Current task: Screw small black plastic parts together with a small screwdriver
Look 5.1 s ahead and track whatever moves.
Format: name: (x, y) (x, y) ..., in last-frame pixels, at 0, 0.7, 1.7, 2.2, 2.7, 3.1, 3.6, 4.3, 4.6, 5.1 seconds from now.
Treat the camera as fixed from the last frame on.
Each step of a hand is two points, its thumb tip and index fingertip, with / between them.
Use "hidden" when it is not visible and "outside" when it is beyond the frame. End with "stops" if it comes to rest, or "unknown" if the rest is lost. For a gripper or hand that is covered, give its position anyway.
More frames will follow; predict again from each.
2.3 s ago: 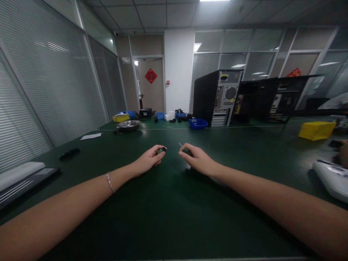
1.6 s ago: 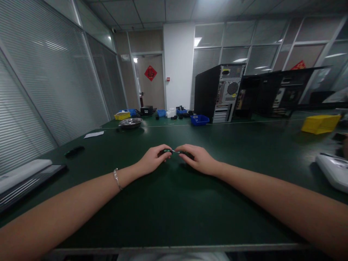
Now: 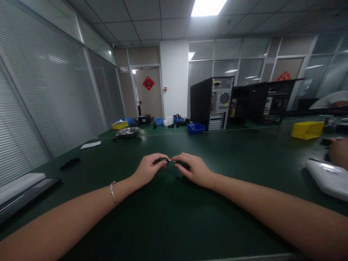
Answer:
small green-handled screwdriver: (179, 163) (180, 162) (181, 160) (182, 161) (181, 162) (182, 163) (180, 163) (182, 160) (174, 174) (170, 177)
tiny green circuit board: hidden hidden hidden hidden hidden hidden hidden (164, 190) (164, 190) (169, 173)
left hand: (167, 163)/(171, 160) (167, 162)/(171, 159) (165, 161)/(162, 157) (169, 162)/(170, 157) (167, 160)/(172, 159) (166, 159)/(171, 157) (168, 162)/(171, 160) (168, 161)/(170, 160) (166, 161)/(165, 157) (166, 162)/(167, 157)
right hand: (178, 167)/(172, 162) (178, 166)/(171, 161) (180, 165)/(174, 160) (181, 165)/(176, 159) (180, 166)/(175, 161) (180, 166)/(175, 162) (179, 167)/(173, 164) (179, 163)/(175, 160) (173, 181)/(169, 175) (169, 184)/(166, 183)

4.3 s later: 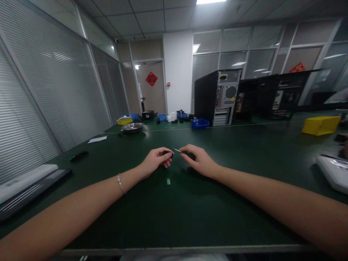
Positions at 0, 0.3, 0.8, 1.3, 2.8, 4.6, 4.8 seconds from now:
small green-handled screwdriver: (186, 154) (178, 166) (175, 170) (187, 149) (184, 151) (182, 158) (182, 158)
tiny green circuit board: (169, 181) (169, 181) (173, 165) (177, 152) hidden hidden hidden
right hand: (183, 156)/(179, 153) (177, 173)/(174, 167) (174, 176)/(171, 174) (179, 153)/(179, 154) (178, 157)/(179, 158) (178, 162)/(176, 162) (178, 163)/(177, 162)

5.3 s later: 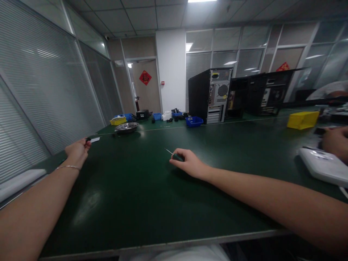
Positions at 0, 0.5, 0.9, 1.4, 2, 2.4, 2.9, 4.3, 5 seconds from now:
small black plastic part: (88, 140) (89, 139) (126, 135) (170, 153) (170, 152) (170, 152) (166, 151) (166, 154) (167, 158)
left hand: (86, 141)/(86, 141) (87, 141)/(87, 139) (126, 137)/(128, 134) (169, 155)/(171, 151) (169, 156)/(169, 151) (168, 156)/(169, 149) (168, 155)/(167, 147) (167, 155)/(171, 149) (169, 157)/(174, 151)
right hand: (172, 162)/(171, 161) (172, 162)/(171, 161) (172, 161)/(171, 159) (172, 156)/(172, 152) (172, 157)/(172, 153) (174, 156)/(172, 152) (172, 156)/(169, 151) (173, 158)/(171, 151) (172, 159)/(166, 152)

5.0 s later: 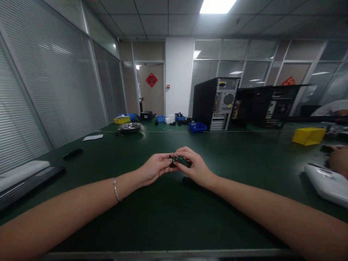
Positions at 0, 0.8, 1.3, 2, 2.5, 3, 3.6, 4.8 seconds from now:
small black plastic part: (172, 162) (166, 150) hidden hidden hidden hidden hidden hidden
left hand: (174, 162)/(180, 156) (168, 152)/(171, 149) unknown
right hand: (178, 164)/(172, 156) (177, 163)/(171, 151) (176, 169)/(170, 164) (176, 165)/(172, 159) (180, 163)/(173, 156) (180, 165)/(172, 157) (179, 165)/(172, 155) (180, 165)/(174, 156)

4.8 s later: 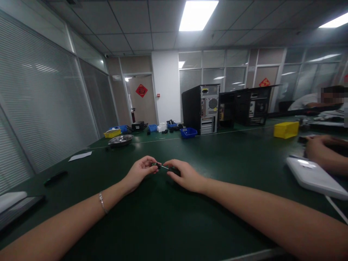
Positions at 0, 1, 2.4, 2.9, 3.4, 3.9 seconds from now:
small black plastic part: (157, 165) (151, 161) (158, 169) (157, 173) (156, 173) (156, 170)
left hand: (157, 167)/(158, 163) (155, 166)/(156, 158) (157, 169)/(163, 168) (156, 170)/(161, 173) (155, 170)/(161, 172) (155, 168)/(160, 169)
right hand: (170, 175)/(164, 167) (170, 175)/(163, 168) (169, 176)/(161, 168) (169, 179)/(160, 172) stops

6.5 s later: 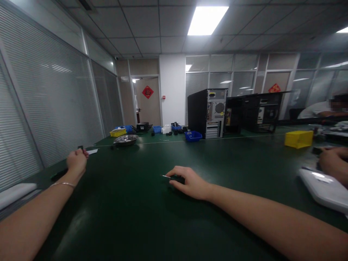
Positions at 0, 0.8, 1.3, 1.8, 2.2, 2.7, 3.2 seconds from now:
small green-handled screwdriver: (174, 178) (177, 172) (178, 171) (177, 173) (176, 175) stops
small black plastic part: (81, 149) (163, 169) (164, 171) (163, 171) (164, 173) (164, 171) (163, 170)
left hand: (87, 149)/(93, 151) (162, 169)/(168, 170) (165, 172)/(168, 171) (165, 173)/(169, 169) (163, 173)/(167, 170) (162, 172)/(166, 169) (162, 171)/(162, 167)
right hand: (173, 183)/(167, 178) (176, 176)/(168, 169) (176, 175)/(168, 168) (176, 177)/(168, 171) (175, 179)/(167, 172) stops

